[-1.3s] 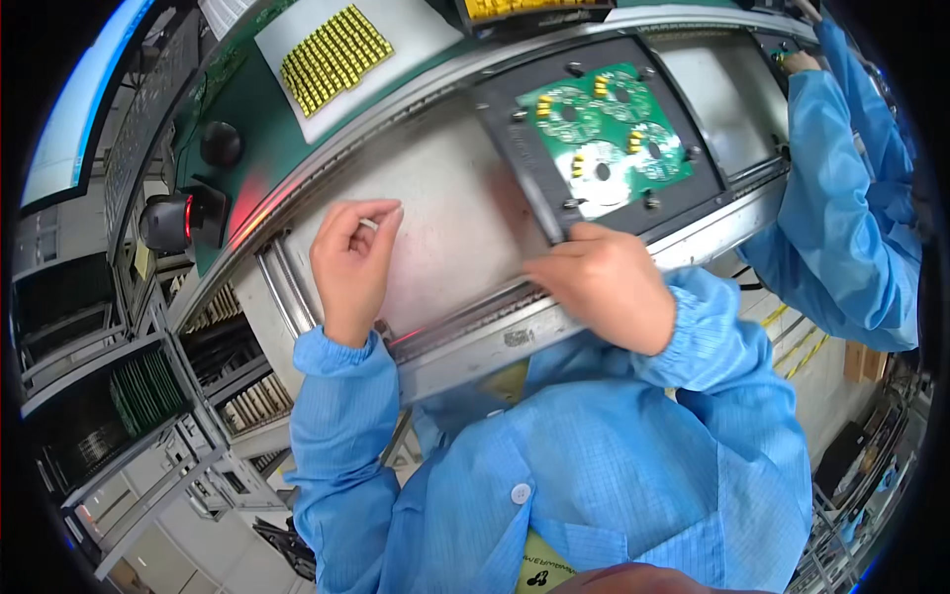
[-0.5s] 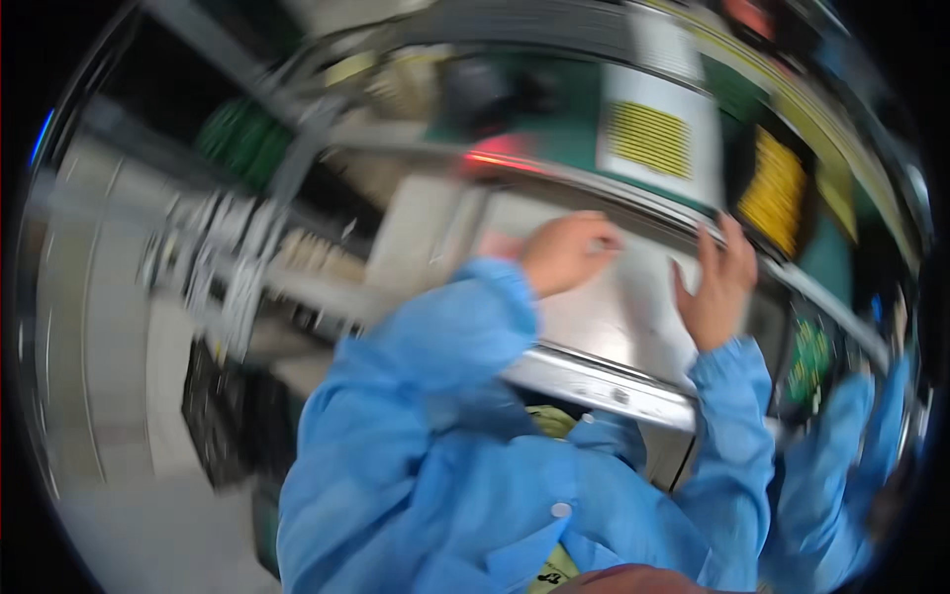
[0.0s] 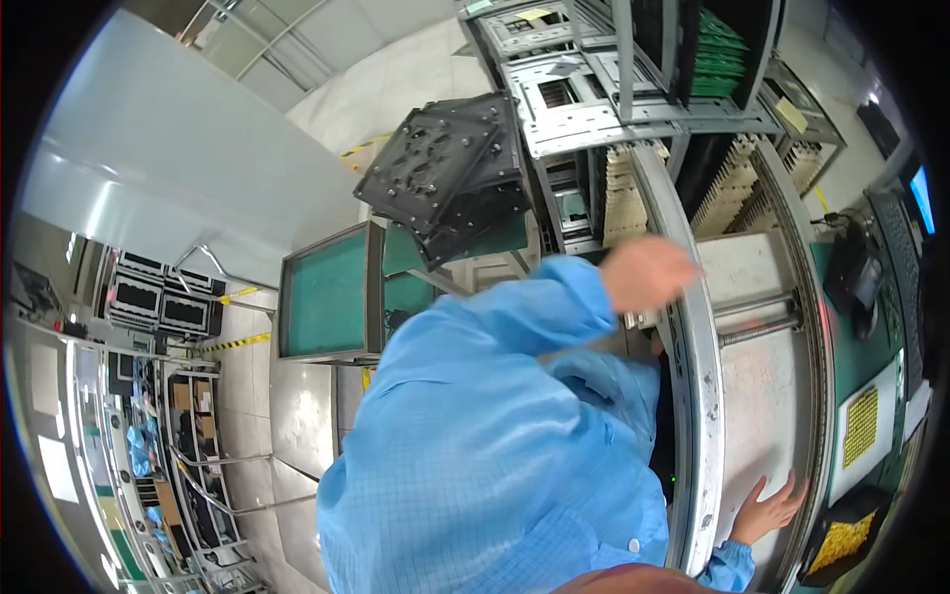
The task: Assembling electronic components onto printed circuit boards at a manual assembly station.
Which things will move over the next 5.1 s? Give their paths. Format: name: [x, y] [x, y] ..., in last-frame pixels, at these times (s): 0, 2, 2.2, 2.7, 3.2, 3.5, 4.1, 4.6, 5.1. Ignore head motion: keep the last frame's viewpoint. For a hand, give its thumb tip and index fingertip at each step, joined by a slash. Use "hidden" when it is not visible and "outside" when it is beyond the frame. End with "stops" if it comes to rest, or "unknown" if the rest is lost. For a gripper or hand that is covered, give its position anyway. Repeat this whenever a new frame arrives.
black square carrier fixture: [430, 160] [766, 406] [778, 421] [775, 419] [783, 439] [785, 436] [779, 438] stops
green circuit board with four circular patterns: hidden hidden hidden hidden hidden [723, 40] [722, 44] [791, 375] [830, 336]
left hand: [681, 285]/[695, 276] [765, 324]/[775, 298] [757, 349]/[773, 321] [757, 348]/[772, 319] [762, 154]/[769, 132] [707, 48]/[709, 29] [695, 46]/[694, 50] [773, 323]/[784, 323] [813, 290]/[818, 293]
right hand: [774, 479]/[798, 470] [743, 485]/[751, 464] [762, 477]/[768, 464] [759, 478]/[767, 465] [754, 507]/[768, 497] [764, 500]/[781, 497] [765, 493]/[779, 492] [767, 489]/[782, 491] [766, 495]/[791, 498]

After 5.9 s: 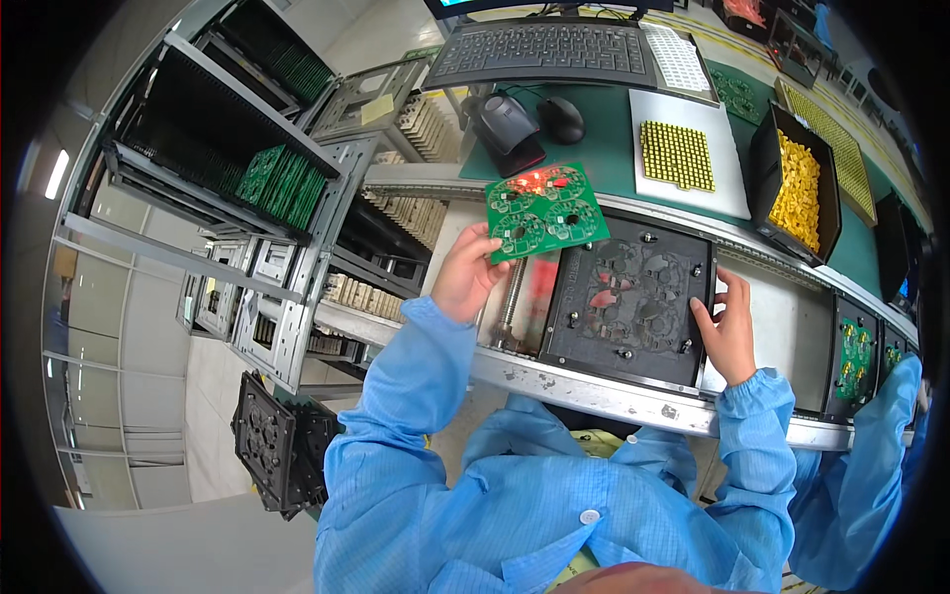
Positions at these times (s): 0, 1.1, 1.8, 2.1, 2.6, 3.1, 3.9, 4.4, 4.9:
green circuit board with four circular patterns: [545, 209] [600, 241] [570, 161] [587, 178] [586, 174] [564, 154] [672, 298] [649, 302] [648, 301]
left hand: [494, 241]/[496, 226] [534, 218]/[546, 206] [507, 167]/[509, 158] [537, 209]/[546, 204] [516, 175]/[518, 167] [505, 162]/[497, 156] [566, 248]/[569, 235] [609, 297]/[625, 279] [616, 332]/[639, 288]
right hand: [698, 304]/[717, 270] [657, 246]/[649, 224] [601, 160]/[602, 146] [622, 202]/[634, 181] [566, 187]/[559, 191] [542, 167]/[533, 174] [694, 250]/[696, 246] [670, 254]/[693, 240] [681, 270]/[700, 251]

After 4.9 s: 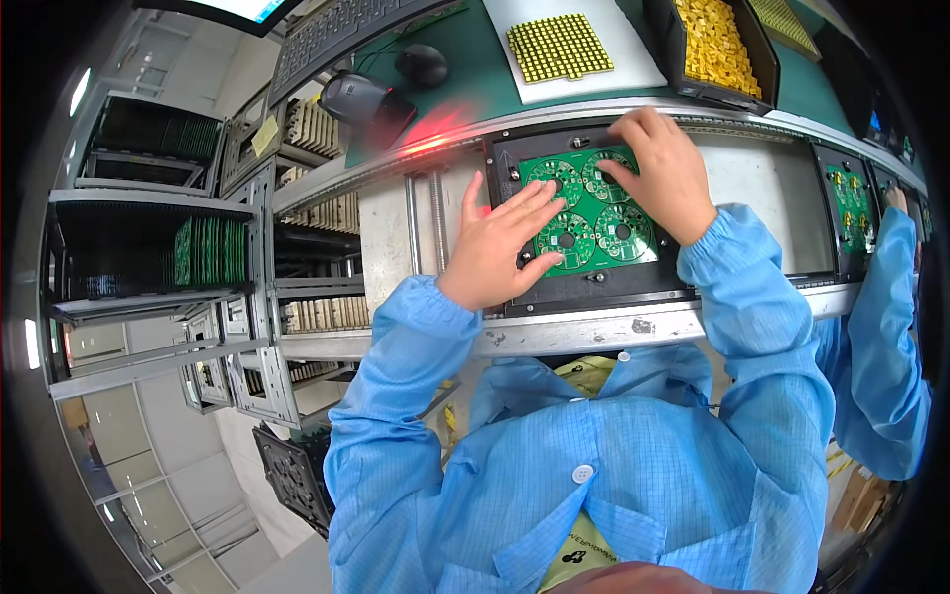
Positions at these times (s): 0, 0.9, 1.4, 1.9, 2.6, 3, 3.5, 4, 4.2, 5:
left hand: [555, 258]/[562, 203] [555, 250]/[568, 193] [569, 230]/[573, 157] [518, 176]/[511, 143] [554, 168]/[561, 132] [584, 163]/[594, 147] [574, 168]/[584, 141] [546, 257]/[553, 223] [556, 260]/[569, 231] [605, 241]/[614, 234]
right hand: [605, 166]/[619, 137] [600, 239]/[599, 181] [598, 243]/[586, 170] [574, 246]/[558, 182] [587, 234]/[575, 173] [662, 170]/[662, 143] [662, 164]/[651, 144] [664, 159]/[650, 144] [664, 158]/[650, 143] [678, 249]/[682, 238]

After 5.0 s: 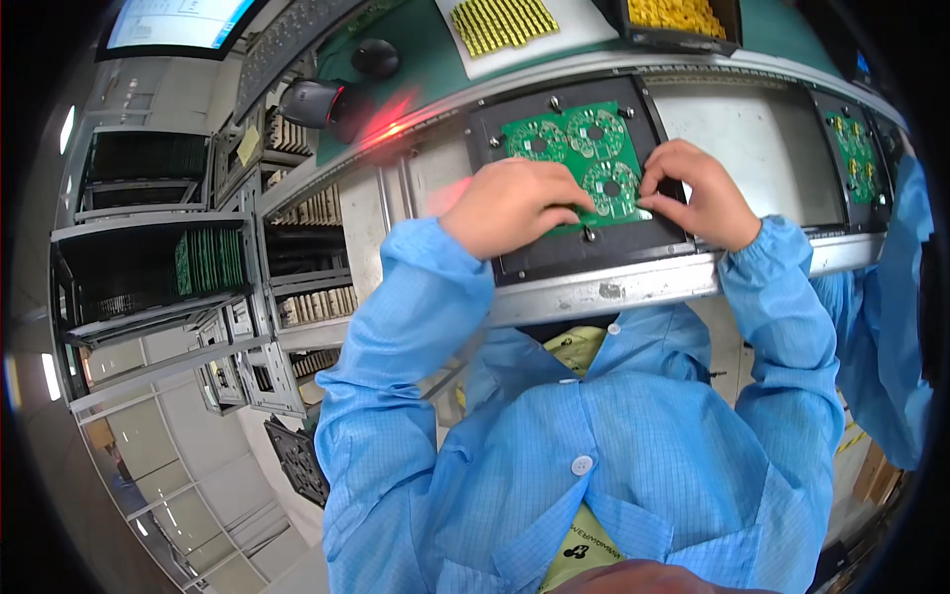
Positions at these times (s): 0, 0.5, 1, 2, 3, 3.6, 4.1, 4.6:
small yellow and black component: hidden hidden hidden [516, 139] [545, 129] stops
small yellow and black component: hidden hidden hidden [572, 155] [553, 180] stops
small yellow and black component: hidden hidden hidden hidden [500, 135] hidden hidden [465, 144]
left hand: [569, 205]/[578, 196] [515, 51]/[519, 50] [515, 43]/[516, 45] [500, 138]/[512, 136] [501, 140]/[506, 131] [498, 148]/[520, 134] [480, 135]/[487, 126] [477, 136]/[481, 131]
right hand: [653, 206]/[655, 194] [573, 104]/[562, 79] [578, 38]/[563, 31] [583, 158]/[581, 143] [569, 183]/[567, 171] [565, 189]/[557, 177] [570, 184]/[560, 172] [571, 182]/[559, 173]

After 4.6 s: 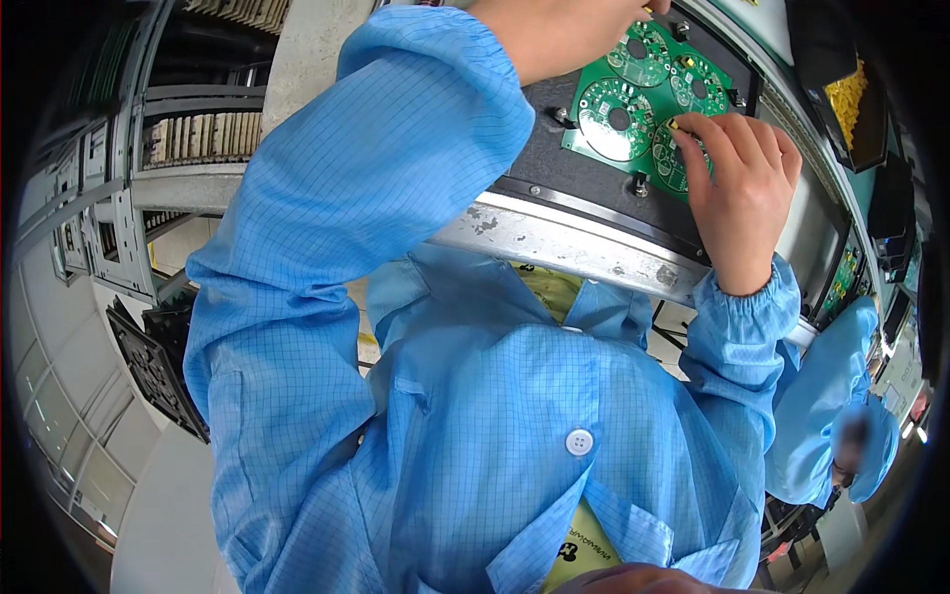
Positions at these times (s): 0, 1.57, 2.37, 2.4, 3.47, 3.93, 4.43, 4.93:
small yellow and black component: [672, 125] [718, 148] stops
small yellow and black component: [649, 12] [664, 37] [691, 50] [691, 50] [691, 50] [691, 50] [691, 50] hidden
small yellow and black component: hidden hidden hidden hidden [664, 100] [626, 102] [632, 106] hidden
left hand: [643, 11]/[653, 11] [623, 24]/[628, 23] [666, 126]/[679, 123] [667, 124]/[678, 123] [633, 96]/[654, 93] [598, 92]/[615, 93] [606, 92]/[622, 96] [633, 105]/[661, 103]
right hand: [690, 137]/[690, 121] [739, 129]/[741, 112] [779, 161]/[782, 154] [781, 163]/[784, 156] [802, 105]/[810, 101] unknown

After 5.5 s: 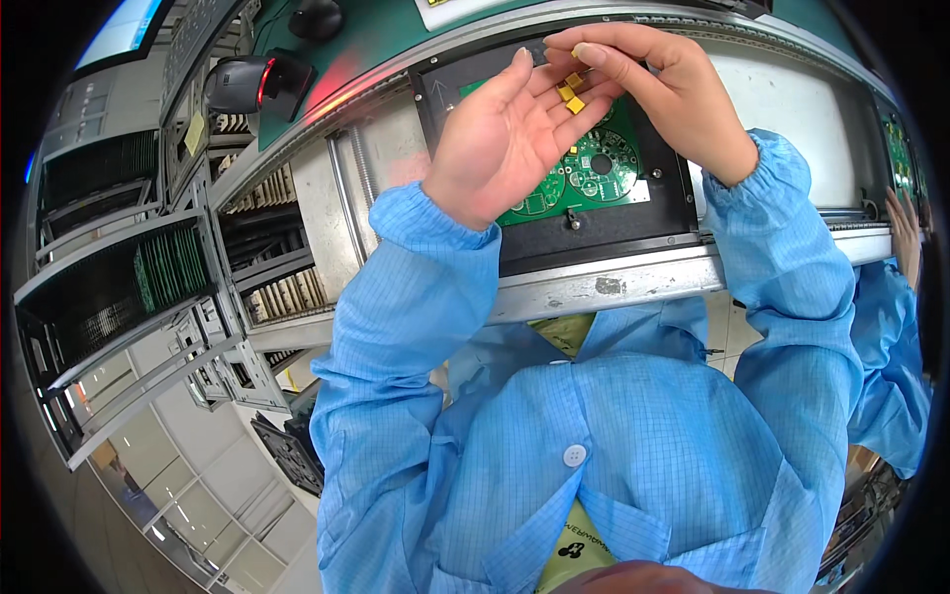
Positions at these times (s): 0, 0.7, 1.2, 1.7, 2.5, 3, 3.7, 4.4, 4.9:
bunch of yellow box capacitors: [570, 94] [564, 109] [548, 115] [550, 119] [498, 89] hidden hidden hidden [518, 71]
yellow box capacitor: hidden hidden hidden hidden [554, 80] [574, 84] [578, 86] stops
bunch of yellow box capacitors: hidden hidden hidden hidden [722, 5] hidden hidden [677, 58] [594, 63]
left hand: [514, 48]/[581, 57] [561, 83]/[581, 75] [550, 80]/[570, 70] [556, 81]/[571, 77] [552, 86]/[550, 75] [557, 87]/[564, 80] [563, 86]/[570, 80] [566, 83]/[573, 79] [536, 75]/[536, 49]
right hand: [588, 58]/[557, 48] outside unknown

